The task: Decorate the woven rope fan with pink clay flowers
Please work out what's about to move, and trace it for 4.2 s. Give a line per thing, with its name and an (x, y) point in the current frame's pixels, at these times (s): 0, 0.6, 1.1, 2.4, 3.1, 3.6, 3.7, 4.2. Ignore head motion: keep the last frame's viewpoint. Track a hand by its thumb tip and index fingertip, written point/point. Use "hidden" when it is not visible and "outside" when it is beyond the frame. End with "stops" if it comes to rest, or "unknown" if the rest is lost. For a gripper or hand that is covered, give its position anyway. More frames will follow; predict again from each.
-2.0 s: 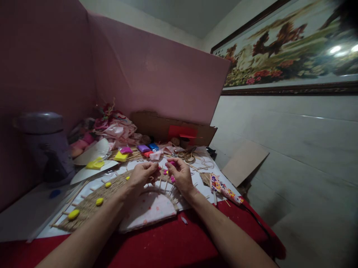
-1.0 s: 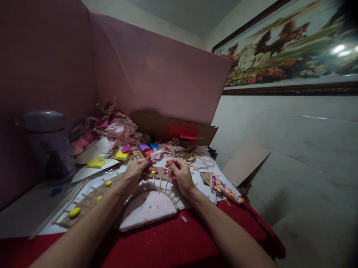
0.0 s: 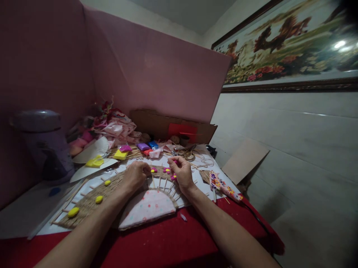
pink clay lump: (175, 161) (175, 161) (175, 163) (174, 164) (174, 164) (163, 167) (160, 168) (158, 172)
left hand: (149, 171)/(152, 173) (145, 173)/(150, 171) (145, 185)/(152, 172) (142, 177)/(151, 171) (141, 176)/(151, 173) (152, 168)/(154, 171) (155, 166)/(157, 172) (157, 170)/(157, 172)
right hand: (169, 159)/(170, 161) (168, 160)/(169, 163) (167, 161)/(168, 164) (166, 162)/(167, 165) (166, 161)/(167, 163) (161, 167)/(161, 162) (159, 169)/(160, 165) (156, 175)/(157, 171)

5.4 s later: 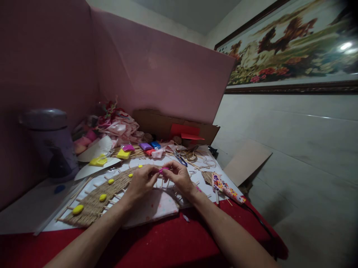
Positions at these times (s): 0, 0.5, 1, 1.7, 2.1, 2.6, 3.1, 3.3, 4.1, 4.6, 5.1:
pink clay lump: (163, 170) (174, 165) (173, 167) (175, 167) (173, 169) (170, 171) (167, 174) (169, 175) (172, 174) stops
left hand: (161, 173)/(163, 174) (153, 161)/(151, 167) (156, 164)/(155, 168) (156, 165)/(157, 166) (154, 164)/(155, 166) (157, 167)/(157, 166) (159, 170)/(158, 169) (159, 170)/(159, 170) (160, 172)/(158, 171) (157, 167)/(155, 169) (161, 171)/(160, 170)
right hand: (162, 170)/(163, 169) (167, 163)/(169, 166) (165, 165)/(166, 169) (166, 167)/(166, 165) (170, 161)/(168, 166) (164, 168)/(163, 168) (160, 173)/(159, 173) (160, 173)/(159, 175) (163, 171)/(164, 174) (169, 167)/(166, 167) (162, 171)/(163, 167)

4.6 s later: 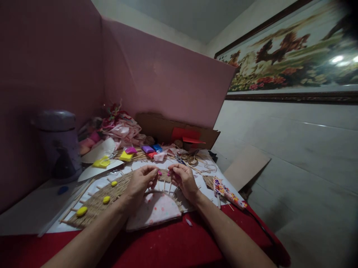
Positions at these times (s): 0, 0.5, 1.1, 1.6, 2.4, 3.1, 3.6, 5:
pink clay lump: (174, 173) (175, 175) (167, 176) (165, 171) (167, 173) hidden hidden hidden
left hand: (162, 169)/(160, 172) (165, 174)/(164, 173) (166, 178)/(169, 175) (165, 172)/(164, 172) (166, 170)/(166, 171) (162, 171)/(160, 172) (163, 169)/(161, 179) (162, 195)/(165, 196)
right hand: (173, 170)/(170, 170) (166, 174)/(167, 170) (171, 171)/(163, 162) (165, 177)/(165, 163) (165, 175)/(164, 165) (166, 173)/(166, 177) (163, 178)/(163, 177) (160, 178)/(159, 177)

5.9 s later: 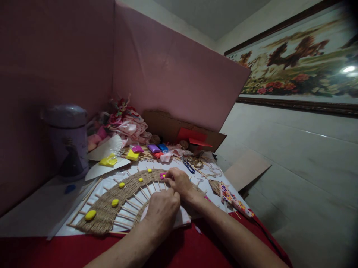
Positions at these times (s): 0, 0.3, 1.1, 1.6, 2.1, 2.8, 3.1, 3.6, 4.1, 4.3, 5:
right hand: (166, 179)/(166, 179) (172, 182)/(167, 178) (174, 185)/(165, 179) (170, 187)/(165, 182) (172, 186)/(166, 180) (166, 177)/(167, 179) (166, 177)/(166, 178) (165, 182)/(163, 181) (172, 182)/(165, 179) (170, 184)/(165, 182) (173, 180)/(168, 179)

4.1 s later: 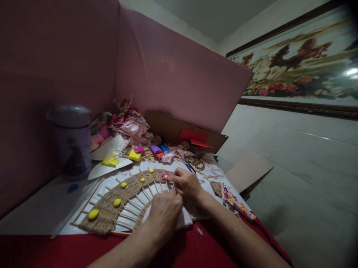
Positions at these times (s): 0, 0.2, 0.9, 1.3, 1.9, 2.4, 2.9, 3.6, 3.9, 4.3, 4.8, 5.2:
pink clay lump: hidden hidden hidden hidden hidden hidden (200, 168) (214, 165) (219, 165) (193, 174) (182, 181) (183, 181)
left hand: (174, 202)/(178, 201) (174, 202)/(177, 202) (173, 202)/(175, 203) (173, 202)/(176, 203) (173, 202)/(177, 202) (173, 198)/(175, 201) (160, 166)/(156, 172) (149, 156)/(145, 149) (153, 158)/(149, 151) (181, 175)/(180, 173) (186, 183)/(181, 181) (186, 181)/(181, 181)
right hand: (174, 183)/(167, 179) (171, 185)/(167, 182) (175, 181)/(170, 179) (174, 180)/(168, 178) (170, 181)/(164, 176) (184, 164)/(180, 158) (195, 167)/(193, 164) (212, 167)/(212, 160) (218, 167)/(220, 159) (192, 178)/(192, 172) (184, 186)/(182, 180) (183, 186)/(180, 182)

